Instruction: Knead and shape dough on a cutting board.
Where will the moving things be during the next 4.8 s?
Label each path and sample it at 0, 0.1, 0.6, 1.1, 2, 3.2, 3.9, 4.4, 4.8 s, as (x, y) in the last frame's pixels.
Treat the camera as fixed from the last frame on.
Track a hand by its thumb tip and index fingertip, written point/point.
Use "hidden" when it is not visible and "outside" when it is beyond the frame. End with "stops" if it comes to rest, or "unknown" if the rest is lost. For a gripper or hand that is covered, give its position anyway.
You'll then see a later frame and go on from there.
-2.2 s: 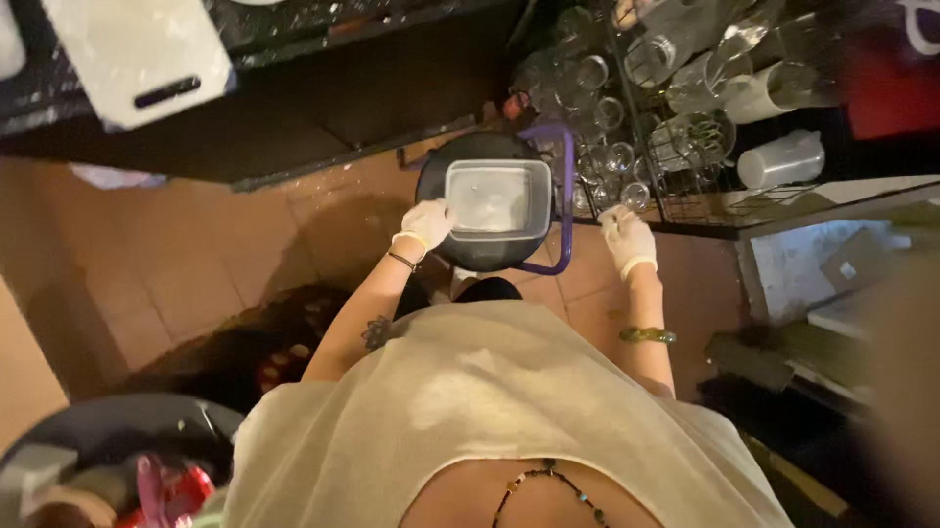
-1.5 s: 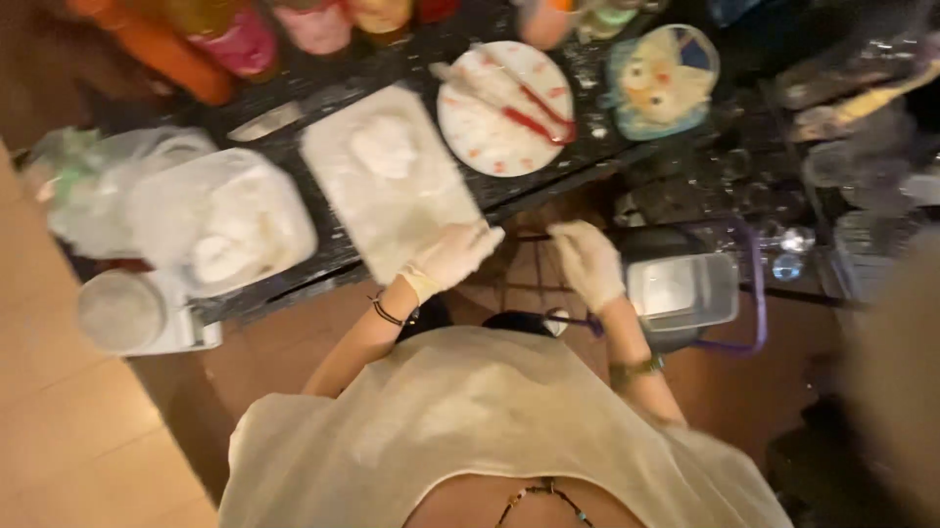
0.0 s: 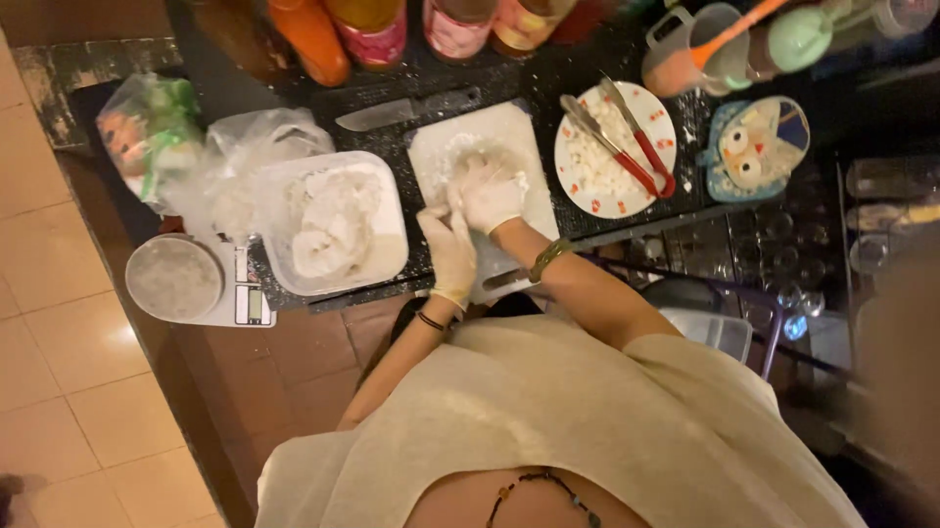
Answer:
white dough lump: (482, 176) (479, 168) (510, 176) (526, 230) (506, 204) (486, 184) (474, 172) (481, 177) (481, 191)
left hand: (457, 212)/(447, 210) (461, 218)/(450, 212) (455, 215)/(454, 212) (465, 215)/(461, 215) (470, 212)/(462, 199) (456, 201)/(448, 193) (453, 204)/(448, 196) (472, 197)/(458, 196) (465, 202)/(456, 192)
right hand: (456, 183)/(470, 171) (457, 164)/(475, 175) (510, 170)/(515, 146) (514, 274)/(521, 237) (486, 199)/(495, 179) (492, 206)/(500, 160) (445, 122)/(462, 68) (518, 109)/(503, 93) (497, 175)/(504, 171)

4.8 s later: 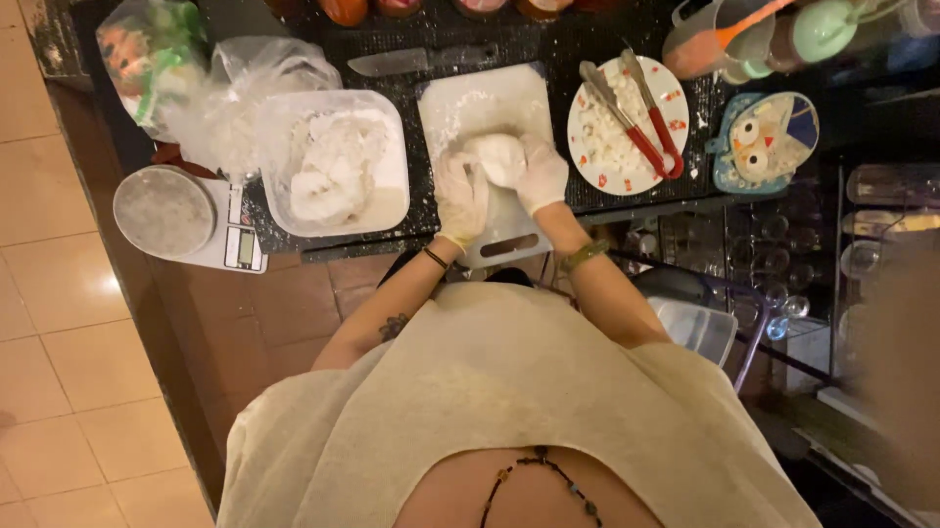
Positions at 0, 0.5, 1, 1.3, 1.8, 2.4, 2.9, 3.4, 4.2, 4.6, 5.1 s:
white dough lump: (498, 158) (504, 161) (490, 152) (503, 177) (507, 170) (506, 160) (511, 179) (455, 150) (500, 185) (492, 176) (478, 137)
left hand: (480, 169)/(471, 159) (522, 158)/(477, 110) (510, 132)/(481, 128) (544, 195)/(499, 173) (526, 165)/(475, 102) (470, 105)/(484, 81) (473, 215)/(464, 205) (468, 242)/(461, 235) (483, 208)/(474, 202) (473, 213)/(470, 204) (482, 217)/(468, 202)
right hand: (514, 146)/(521, 143) (551, 134)/(528, 132) (553, 128)/(523, 127) (568, 152)/(546, 143) (563, 196)/(560, 172) (507, 166)/(517, 126) (496, 183)/(513, 153) (443, 157)/(454, 133) (497, 179)/(501, 183) (469, 171)/(478, 161) (449, 75)/(464, 57)

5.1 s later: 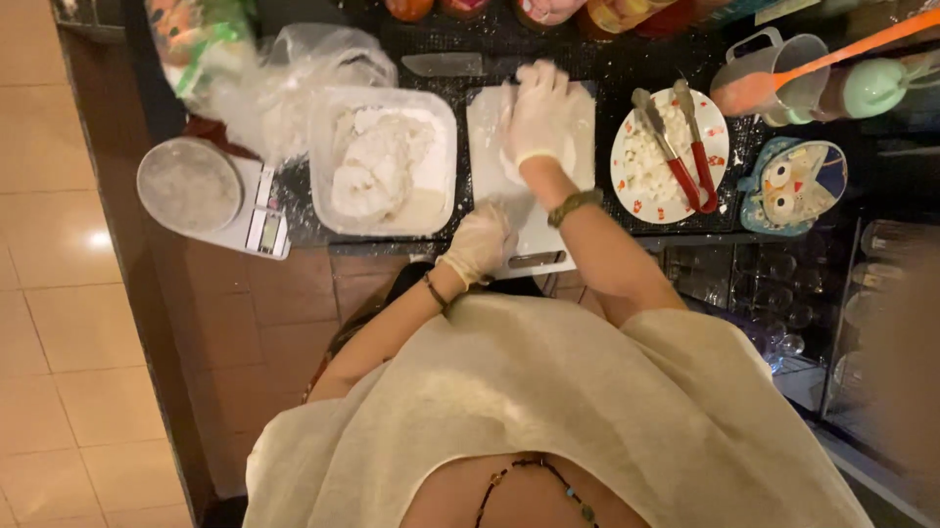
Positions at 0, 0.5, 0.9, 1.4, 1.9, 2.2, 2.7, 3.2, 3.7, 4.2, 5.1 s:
white dough lump: (524, 155) (528, 171) (521, 180) (536, 137) (531, 138) (536, 184) (534, 170) (527, 188) (529, 151) (538, 141) (542, 189)
left hand: (512, 233)/(499, 215) (512, 233)/(498, 221) (513, 233)/(498, 230) (514, 234)/(498, 230) (515, 228)/(497, 220) (513, 231)/(498, 224) (512, 228)/(499, 216) (513, 224)/(498, 219) (516, 235)/(500, 235) (523, 222)/(501, 223) (506, 203)/(502, 201)
right hand: (504, 89)/(522, 71) (515, 165)/(524, 124) (504, 167)/(512, 120) (510, 74)/(559, 20) (517, 117)/(545, 65) (510, 207)/(541, 165) (513, 183)/(552, 157) (515, 167)/(552, 115) (523, 80)/(565, 23) (586, 49)/(571, 59) (517, 205)/(556, 180)

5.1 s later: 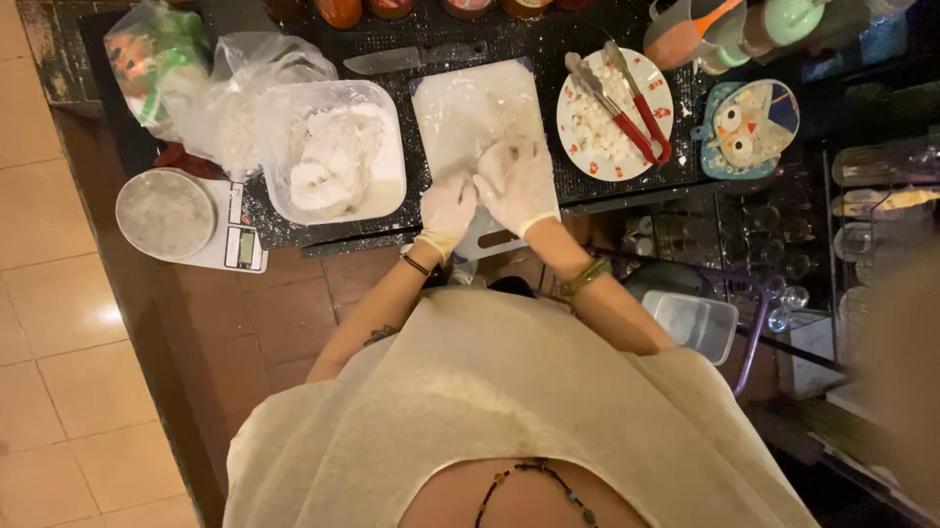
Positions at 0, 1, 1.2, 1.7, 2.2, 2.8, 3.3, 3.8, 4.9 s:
white dough lump: (501, 163) (468, 123) (466, 119) (486, 167) (469, 149) (469, 107) (487, 114) (494, 162) (474, 108)
left hand: (471, 183)/(469, 184) (454, 166)/(459, 178) (452, 161)/(450, 157) (448, 157)/(453, 163) (445, 167)/(442, 170) (455, 153)/(455, 150) (444, 142)/(446, 144) (450, 149)/(451, 152) (460, 139)/(450, 135)
right hand: (479, 180)/(512, 151) (436, 70)/(442, 25) (463, 113)/(458, 74) (479, 194)/(487, 184) (448, 135)/(464, 88) (456, 55)/(476, 13) (469, 122)/(483, 94) (481, 174)/(501, 137) (450, 89)/(472, 81)

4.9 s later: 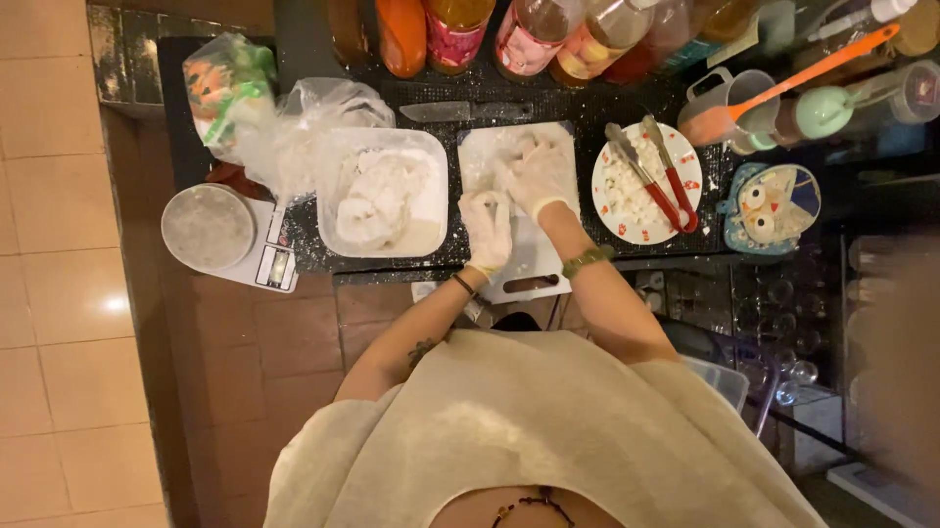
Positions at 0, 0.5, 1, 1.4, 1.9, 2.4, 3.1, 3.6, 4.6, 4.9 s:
white dough lump: (520, 173) (527, 213) (519, 205) (524, 157) (523, 155) (527, 197) (520, 200) (526, 214) (515, 222) (513, 214)
left hand: (504, 202)/(494, 197) (499, 209)/(492, 201) (495, 214)/(491, 209) (496, 228)/(486, 213) (503, 217)/(491, 206) (496, 195)/(484, 179) (493, 147)/(503, 147) (524, 156)/(530, 169) (502, 197)/(511, 175) (489, 202)/(465, 174)
right hand: (501, 155)/(522, 149) (511, 237)/(524, 223) (496, 209)/(524, 157) (510, 111)/(544, 62) (519, 104)/(534, 108) (537, 179)/(551, 175) (540, 188)/(550, 173) (544, 182)/(539, 177) (521, 238)/(532, 222) (489, 202)/(523, 158)

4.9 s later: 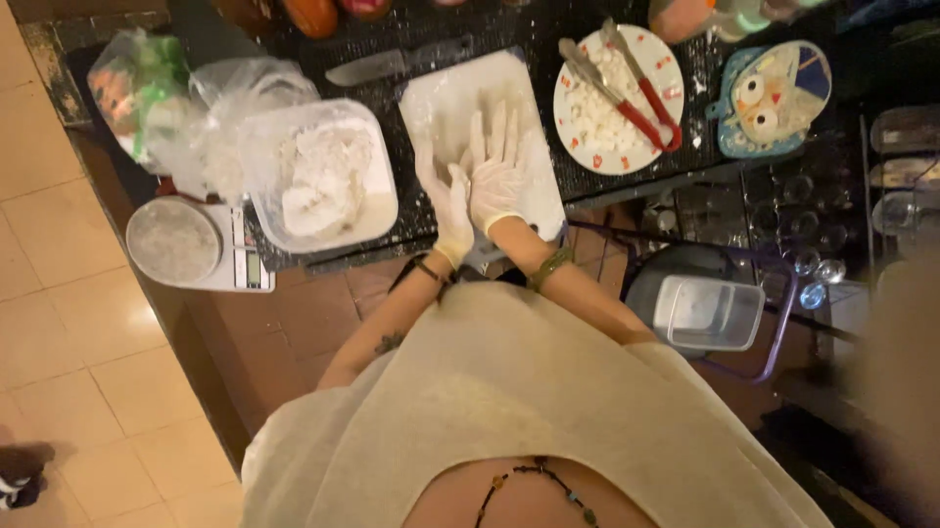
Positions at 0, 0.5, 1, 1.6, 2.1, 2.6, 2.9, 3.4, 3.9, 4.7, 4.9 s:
white dough lump: (485, 176) (481, 138) (481, 136) (493, 177) (480, 166) (480, 164) (482, 144) (487, 157) (480, 136) (482, 135) (489, 155)
left hand: (455, 167)/(426, 141) (461, 185)/(428, 151) (494, 158)/(468, 117) (490, 171)/(474, 156) (476, 149)/(463, 98) (460, 98)/(427, 61) (485, 124)/(454, 80) (487, 135)/(459, 87) (461, 80)/(420, 40) (496, 149)/(473, 136) (484, 129)/(495, 125)
right hand: (456, 167)/(483, 112) (471, 68)/(497, 24) (471, 53)/(472, 35) (500, 171)/(513, 156) (476, 152)/(489, 106) (472, 105)/(487, 65) (479, 127)/(482, 92) (485, 147)/(491, 98) (467, 86)/(483, 28) (504, 141)/(507, 145) (492, 143)/(495, 108)

